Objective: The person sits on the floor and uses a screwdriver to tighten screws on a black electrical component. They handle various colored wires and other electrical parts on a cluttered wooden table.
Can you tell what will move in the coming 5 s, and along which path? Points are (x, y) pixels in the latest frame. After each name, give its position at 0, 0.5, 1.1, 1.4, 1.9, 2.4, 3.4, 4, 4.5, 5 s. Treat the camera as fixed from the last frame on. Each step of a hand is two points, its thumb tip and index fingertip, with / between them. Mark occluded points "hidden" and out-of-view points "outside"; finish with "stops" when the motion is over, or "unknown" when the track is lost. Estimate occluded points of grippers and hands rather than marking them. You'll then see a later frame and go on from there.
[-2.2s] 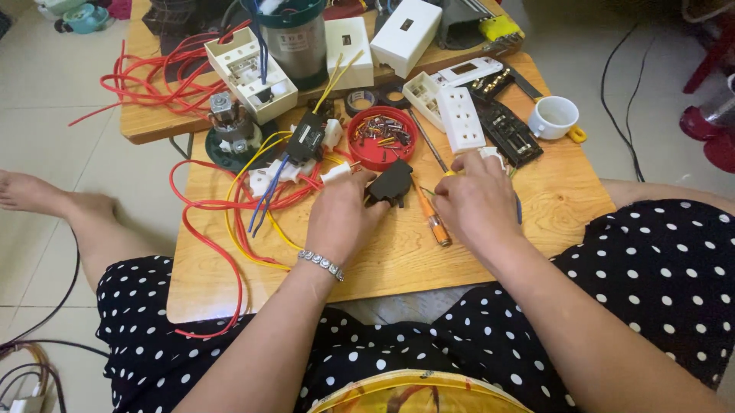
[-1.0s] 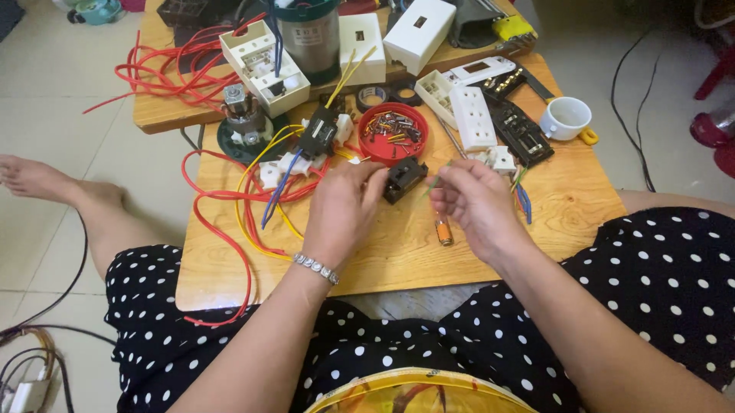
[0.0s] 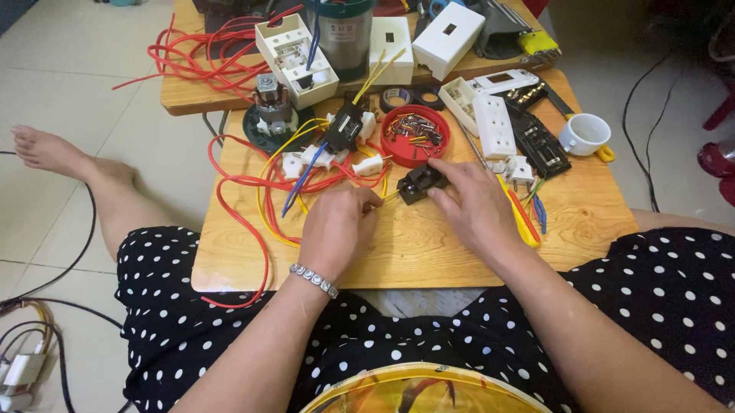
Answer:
small orange screwdriver: hidden hidden hidden hidden (463, 201) (476, 146) (432, 141) (431, 138) (352, 175) (348, 173)
left hand: (370, 215)/(379, 207) (372, 214)/(380, 207) (384, 208)/(386, 207) (392, 209)/(387, 206) stops
right hand: (434, 195)/(430, 164) (434, 196)/(431, 162) (433, 198)/(429, 161) (435, 198)/(431, 162) (458, 211)/(463, 188) (465, 155)/(460, 142) (424, 159)/(427, 152) (413, 161)/(420, 144) (406, 170)/(399, 161) (370, 181)/(364, 182)

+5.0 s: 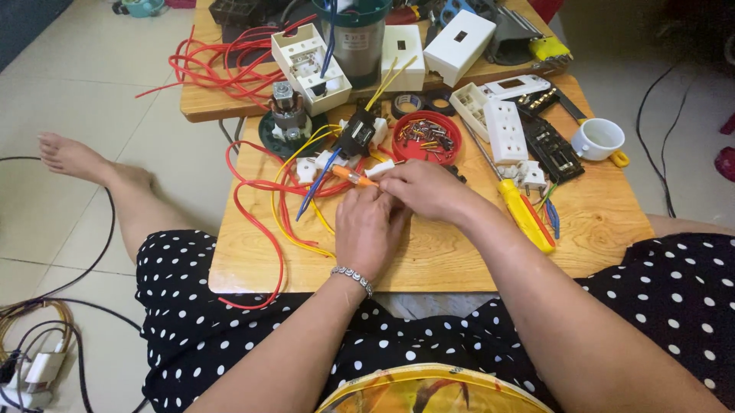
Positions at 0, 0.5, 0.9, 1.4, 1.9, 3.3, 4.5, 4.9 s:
black electrical component: (439, 189) (439, 189) (439, 189) (439, 189) (439, 189) (439, 189) (452, 197) (464, 195)
small orange screwdriver: (362, 181) (407, 148) (451, 156) (453, 152) (450, 151) (451, 152) (472, 171) (498, 206)
left hand: (407, 212)/(398, 212) (407, 214)/(399, 214) (409, 215)/(402, 214) (409, 215)/(402, 213) (408, 214)/(402, 213) (414, 216)/(400, 208) (410, 203)/(415, 196) (409, 198)/(417, 192)
right hand: (383, 188)/(377, 189) (402, 167)/(404, 153) (440, 174)/(444, 158) (442, 173)/(447, 157) (437, 173)/(448, 155) (426, 177)/(443, 178) (447, 192)/(451, 192) (477, 203)/(462, 207)

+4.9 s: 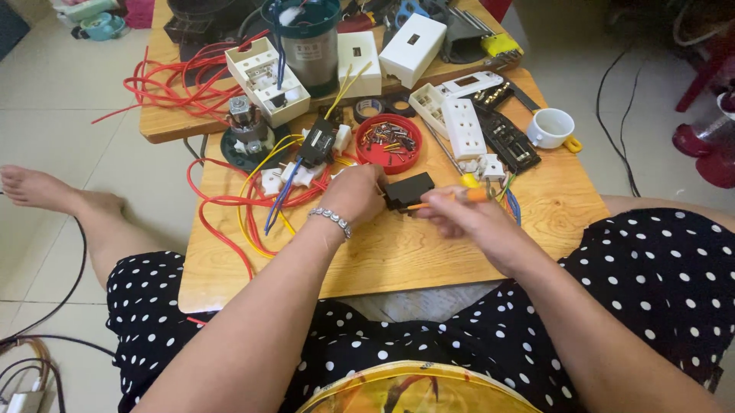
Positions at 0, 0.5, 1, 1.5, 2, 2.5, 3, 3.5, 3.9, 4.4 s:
small orange screwdriver: (455, 198) (473, 191) (447, 187) (452, 183) (432, 218) (433, 220) (429, 219) (421, 218) (423, 221) (437, 227)
left hand: (375, 199)/(384, 193) (380, 203)/(390, 187) (379, 204)/(390, 183) (379, 200)/(410, 178) (378, 205)/(399, 171) (378, 206)/(399, 170) (379, 205)/(401, 171) stops
right hand: (434, 197)/(423, 203) (446, 189)/(446, 171) (421, 205)/(431, 166) (446, 204)/(440, 161) (438, 237)/(434, 224) (438, 232)/(433, 221) (436, 223)/(426, 214) (423, 227)/(422, 222) (422, 215)/(418, 224) (426, 213)/(418, 222)

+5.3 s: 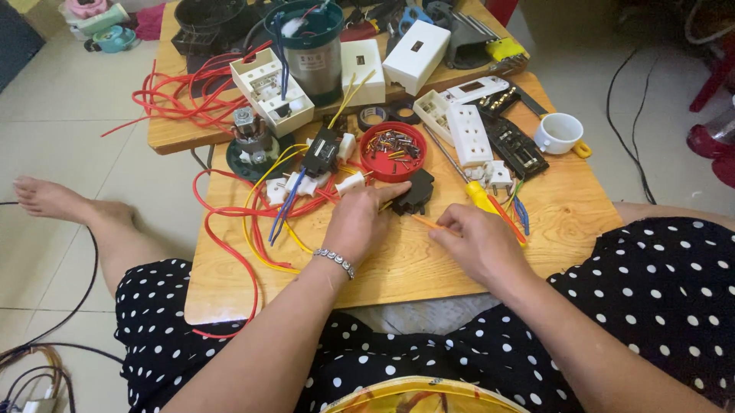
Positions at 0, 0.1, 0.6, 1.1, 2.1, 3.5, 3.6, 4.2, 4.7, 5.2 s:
right hand: (434, 238)/(440, 231) (432, 238)/(436, 235) (433, 249)/(433, 229) (431, 238)/(432, 228) (436, 226)/(432, 231) (434, 222)/(433, 232) (431, 225)/(431, 225) (433, 236)/(428, 235) (437, 240)/(434, 227) (422, 240)/(430, 228)

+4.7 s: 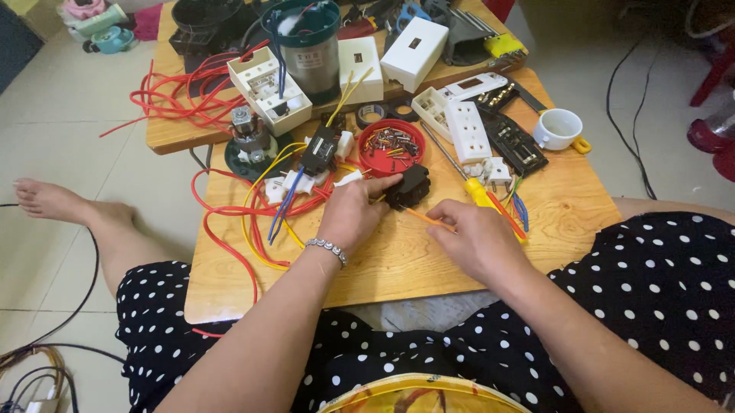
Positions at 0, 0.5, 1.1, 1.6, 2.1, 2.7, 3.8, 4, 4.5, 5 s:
right hand: (434, 234)/(431, 222) (419, 235)/(427, 223) (427, 226)/(424, 222) (426, 227)/(426, 223) (434, 221)/(425, 218) (429, 218)/(418, 222) (433, 224)/(426, 221) (428, 216)/(421, 218) (429, 223)/(423, 224) (432, 235)/(429, 228)

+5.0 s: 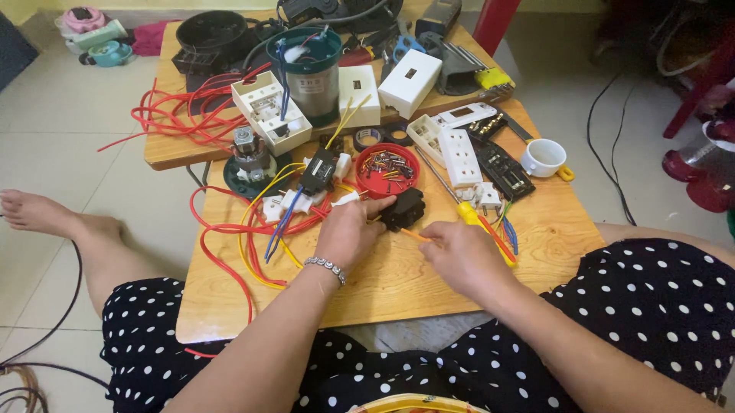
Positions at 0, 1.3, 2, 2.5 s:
right hand: (428, 253)/(424, 246) (420, 236)/(415, 243) (414, 244)/(418, 233) (423, 233)/(416, 235)

